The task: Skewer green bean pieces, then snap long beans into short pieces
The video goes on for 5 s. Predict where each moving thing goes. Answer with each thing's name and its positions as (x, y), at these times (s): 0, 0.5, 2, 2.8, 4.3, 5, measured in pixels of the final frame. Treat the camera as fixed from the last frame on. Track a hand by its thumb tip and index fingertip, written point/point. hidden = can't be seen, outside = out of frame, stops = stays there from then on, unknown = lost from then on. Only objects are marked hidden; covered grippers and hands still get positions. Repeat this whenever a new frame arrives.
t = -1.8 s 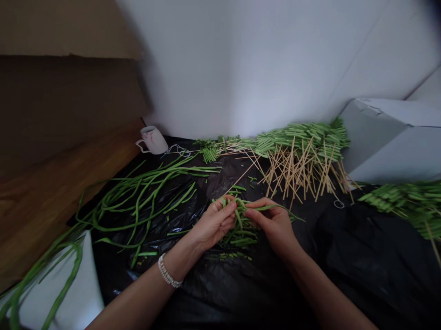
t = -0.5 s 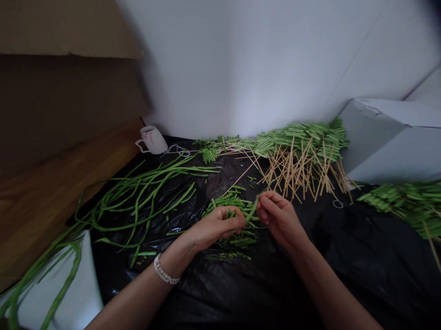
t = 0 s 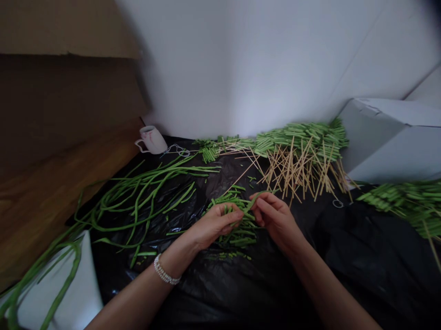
thick green bean section: (183, 196) (183, 196) (183, 196) (188, 184) (261, 224) (255, 211)
left hand: (246, 212)/(238, 220) (248, 218)/(242, 222) (229, 196)/(234, 187) (190, 187)/(189, 187) (244, 218)/(243, 237) (238, 211)/(235, 219)
right hand: (257, 200)/(253, 200) (253, 202)/(251, 203) (261, 194)/(255, 202) (294, 182)/(274, 190) (277, 193)/(273, 198) (263, 201)/(264, 205)

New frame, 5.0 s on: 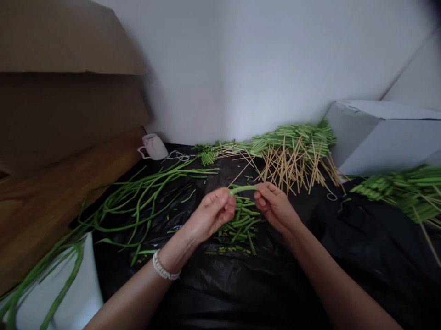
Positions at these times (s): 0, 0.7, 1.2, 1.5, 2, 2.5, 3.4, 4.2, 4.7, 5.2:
thick green bean section: (243, 188) (242, 181) (244, 204) (241, 203) (234, 197) (233, 199) hidden hidden hidden hidden
short green bean piece: hidden hidden hidden hidden hidden hidden hidden (239, 181) (227, 187) hidden
left hand: (230, 192)/(228, 202) (235, 196)/(238, 199) (241, 214)/(238, 214) (241, 209)/(237, 214) (230, 193)/(228, 200) (231, 195)/(228, 195) (220, 187)/(219, 193) (213, 183)/(215, 187) (232, 198)/(234, 201) (197, 182)/(196, 181)
right hand: (255, 187)/(257, 193) (255, 189)/(253, 186) (242, 206)/(242, 203) (245, 198)/(243, 198) (240, 200)/(240, 204) (240, 198)/(239, 209) (218, 233)/(217, 234) (248, 194)/(246, 195) (233, 206)/(235, 204) (225, 224)/(228, 229)

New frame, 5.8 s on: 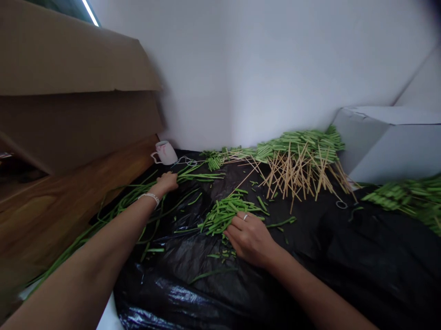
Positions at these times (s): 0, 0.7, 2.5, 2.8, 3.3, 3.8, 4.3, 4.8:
long pale green bean: (181, 175) (194, 134) hidden (301, 178) (283, 188) (273, 189) (267, 194) (264, 194)
long dark green bean: (189, 176) (199, 124) hidden (359, 211) (333, 214) stops
left hand: (180, 183)/(178, 179) (170, 130)/(164, 125) (277, 119)/(282, 96) (233, 188)/(237, 188) (228, 193)/(231, 198) (243, 211)/(243, 213) (224, 189)/(225, 195) (232, 202)/(235, 203)
right hand: (225, 232)/(232, 238) (246, 208)/(242, 205) unknown

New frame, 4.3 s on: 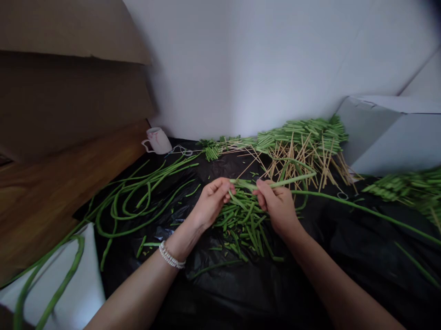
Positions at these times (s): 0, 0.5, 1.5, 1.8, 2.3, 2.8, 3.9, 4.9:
long pale green bean: (276, 184) (271, 185) (279, 184) (268, 188) (267, 186) (265, 192) (256, 191) (258, 192)
left hand: (227, 179)/(228, 185) (235, 193)/(238, 194) (225, 196)/(228, 211) (244, 202)/(244, 206) (240, 195)/(239, 199) (217, 181)/(217, 186) (244, 212)/(240, 214) (243, 204)/(240, 210)
right hand: (261, 179)/(258, 195) (258, 182)/(259, 199) (261, 180)/(266, 200) (249, 188)/(256, 208) (256, 184)/(257, 200) (242, 196)/(241, 206) (249, 191)/(250, 194) (243, 197)/(244, 201)

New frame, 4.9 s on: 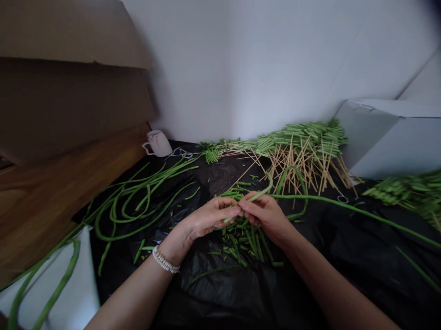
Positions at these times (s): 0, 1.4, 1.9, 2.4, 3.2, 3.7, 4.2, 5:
left hand: (241, 208)/(239, 214) (230, 188)/(228, 196) (236, 194)/(235, 201) (241, 203)/(240, 213) (241, 204)/(239, 207) (241, 202)/(236, 204) (233, 195)/(231, 198) (237, 197)/(240, 197)
right hand: (242, 201)/(243, 205) (237, 206)/(235, 200) (240, 203)/(239, 205) (253, 193)/(251, 199) (254, 190)/(251, 196) (250, 194)/(249, 194) (246, 198)/(244, 197) (243, 200)/(244, 203)

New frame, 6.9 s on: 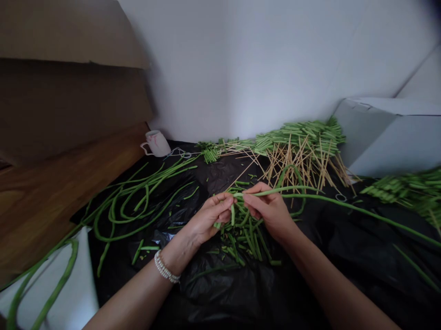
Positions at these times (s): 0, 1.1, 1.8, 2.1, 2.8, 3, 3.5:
long pale green bean: (262, 193) (248, 198) (257, 202) (257, 201) (256, 202) (254, 203) (246, 203)
handful of short bean pieces: (218, 224) (216, 229) (216, 219) (216, 219) (215, 214) (213, 211) (217, 230)
left hand: (236, 200)/(234, 203) (239, 206)/(242, 217) (231, 195)/(230, 201) (229, 194)/(233, 194) (222, 187)/(223, 193) (221, 186)/(223, 196) (241, 208)/(239, 219)
right hand: (244, 196)/(246, 198) (248, 192)/(247, 195) (237, 201)/(237, 200) (238, 201)/(236, 200) (237, 203)/(237, 205) (237, 204)/(238, 206) (247, 192)/(248, 197)

